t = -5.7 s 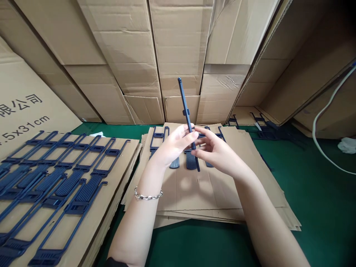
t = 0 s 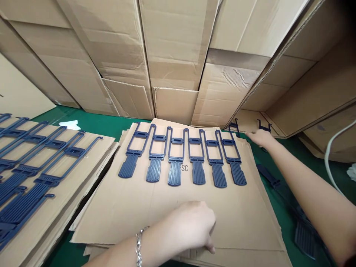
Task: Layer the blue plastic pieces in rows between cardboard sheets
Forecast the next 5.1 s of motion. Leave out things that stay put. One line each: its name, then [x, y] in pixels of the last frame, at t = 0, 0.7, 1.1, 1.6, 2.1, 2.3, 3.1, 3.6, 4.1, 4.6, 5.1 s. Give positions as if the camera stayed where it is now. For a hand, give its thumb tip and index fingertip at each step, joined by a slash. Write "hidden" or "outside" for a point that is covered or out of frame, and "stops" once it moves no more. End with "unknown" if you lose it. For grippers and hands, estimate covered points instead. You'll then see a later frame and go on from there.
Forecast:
bunch of blue plastic frame pieces: [265, 131] [267, 135] [277, 136] [305, 139] [236, 205] [212, 199] [190, 184] [210, 226] [200, 196] [191, 186] [186, 180]
blue plastic frame piece: [275, 185] [275, 185] [275, 185] [275, 185] [275, 185] [278, 187] [293, 196] [228, 226] hidden hidden hidden
pair of blue plastic frame pieces: [305, 230] [305, 230] [305, 230] [305, 230] [305, 230] [305, 230] [305, 230] [305, 230] [303, 221] [298, 213] [290, 169]
left hand: [217, 262]/[204, 239] [221, 259]/[203, 239] [224, 266]/[204, 240] [244, 254]/[230, 227] [259, 218]/[244, 211] [221, 170]/[219, 189] [198, 154]/[202, 159] [235, 214]/[244, 209] [207, 160]/[202, 166] [197, 155]/[195, 158] [190, 152]/[197, 157]
right hand: [246, 134]/[252, 138] [270, 131]/[276, 135] unknown

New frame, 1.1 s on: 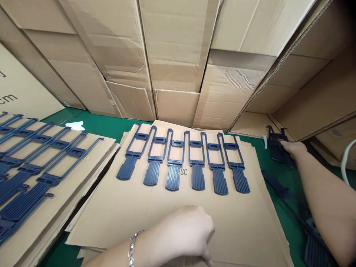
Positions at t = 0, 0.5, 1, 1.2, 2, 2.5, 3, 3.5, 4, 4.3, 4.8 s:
bunch of blue plastic frame pieces: [285, 140] [317, 144] [234, 217] [206, 210] [184, 191] [203, 240] [193, 206] [185, 194] [178, 188] [168, 179] [181, 180]
blue plastic frame piece: [283, 191] [283, 191] [283, 191] [286, 194] [303, 207] [226, 239] hidden hidden hidden hidden hidden
pair of blue plastic frame pieces: [314, 237] [314, 237] [314, 237] [314, 237] [314, 237] [314, 237] [314, 236] [309, 226] [297, 179] [199, 163] [200, 158]
left hand: outside/[201, 251] outside/[230, 239] [259, 237]/[243, 225] [217, 178]/[215, 198] [193, 159]/[199, 165] [231, 229]/[242, 223] [203, 166]/[198, 172] [192, 160]/[191, 163] [184, 157]/[191, 163] [181, 157]/[194, 153] [184, 148]/[196, 154]

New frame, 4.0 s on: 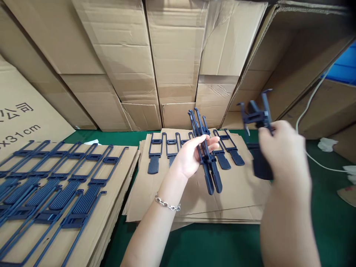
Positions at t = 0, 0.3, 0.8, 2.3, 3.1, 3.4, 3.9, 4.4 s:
bunch of blue plastic frame pieces: [205, 151] [199, 148] [203, 151] [188, 135] [159, 129] [158, 130] [167, 134] [198, 146]
pair of blue plastic frame pieces: [259, 135] [212, 137] [215, 127] hidden hidden hidden hidden hidden
blue plastic frame piece: hidden hidden hidden [212, 132] [262, 194] [257, 194] [254, 188] [253, 188]
left hand: [203, 137]/[208, 138] [203, 135]/[209, 133] [201, 133]/[208, 136] [205, 138]/[202, 132] [164, 121]/[161, 122] [161, 123]/[158, 124] [165, 124]/[164, 123] [206, 135]/[207, 140]
right hand: [263, 131]/[265, 131] [214, 135]/[215, 138] [220, 129]/[215, 128] [214, 150]/[209, 134] [256, 191]/[265, 183] [251, 191]/[262, 184] [247, 185]/[260, 182] [227, 187]/[231, 168]

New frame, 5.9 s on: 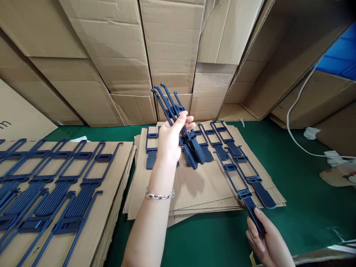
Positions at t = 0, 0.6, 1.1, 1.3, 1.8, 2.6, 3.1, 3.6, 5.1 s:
bunch of blue plastic frame pieces: [180, 128] [185, 130] [182, 128] [185, 129] [190, 131] [191, 131] [192, 131] [193, 132] [179, 124]
blue plastic frame piece: [242, 191] [243, 190] [241, 190] [239, 190] [237, 185] [235, 181] stops
left hand: [186, 113]/[186, 113] [194, 118]/[193, 117] [192, 117]/[191, 116] [197, 119]/[195, 118] [199, 118]/[199, 118] unknown
right hand: [254, 207]/[256, 225] [257, 206]/[258, 225] [256, 207]/[256, 224] [256, 213]/[251, 215] [246, 209]/[254, 207] [244, 204]/[245, 198] [240, 206]/[241, 194] [241, 207]/[247, 195] [218, 210]/[220, 207]

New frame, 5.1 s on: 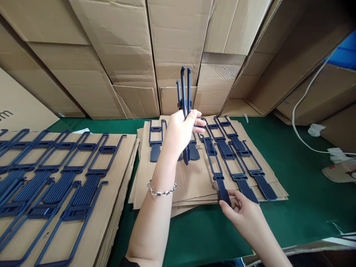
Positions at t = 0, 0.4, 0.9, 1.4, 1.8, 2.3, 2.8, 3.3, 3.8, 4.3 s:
bunch of blue plastic frame pieces: [186, 115] [187, 115] [188, 116] [189, 117] [190, 117] [191, 117] [192, 119] [201, 133] [228, 140] [163, 97]
blue plastic frame piece: [217, 174] [226, 181] [226, 184] [221, 174] [219, 172] [222, 173] [221, 174] [225, 176] stops
blue plastic frame piece: hidden hidden hidden hidden hidden hidden hidden hidden [226, 157] [216, 194]
left hand: [198, 109]/[201, 116] [199, 110]/[201, 117] [199, 112]/[202, 118] [200, 112]/[203, 118] [201, 112]/[204, 118] [201, 113]/[204, 119] [204, 113]/[206, 120] [207, 107]/[216, 125] [239, 123]/[247, 143] [176, 86]/[187, 103]
right hand: [221, 201]/[223, 198] [233, 209]/[233, 206] [235, 210]/[233, 208] [227, 201]/[232, 196] [225, 197]/[231, 193] [229, 198]/[235, 192] [228, 198]/[233, 187] [234, 198]/[233, 187] [216, 188]/[209, 201] [233, 220]/[227, 235]

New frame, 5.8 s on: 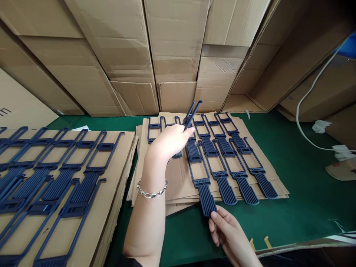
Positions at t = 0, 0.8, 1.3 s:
bunch of blue plastic frame pieces: [188, 122] [191, 126] [218, 125]
left hand: [193, 128]/[186, 142] [196, 131]/[189, 142] [217, 123]/[212, 148]
right hand: [211, 211]/[211, 218] [211, 212]/[212, 217] [215, 219]/[202, 210]

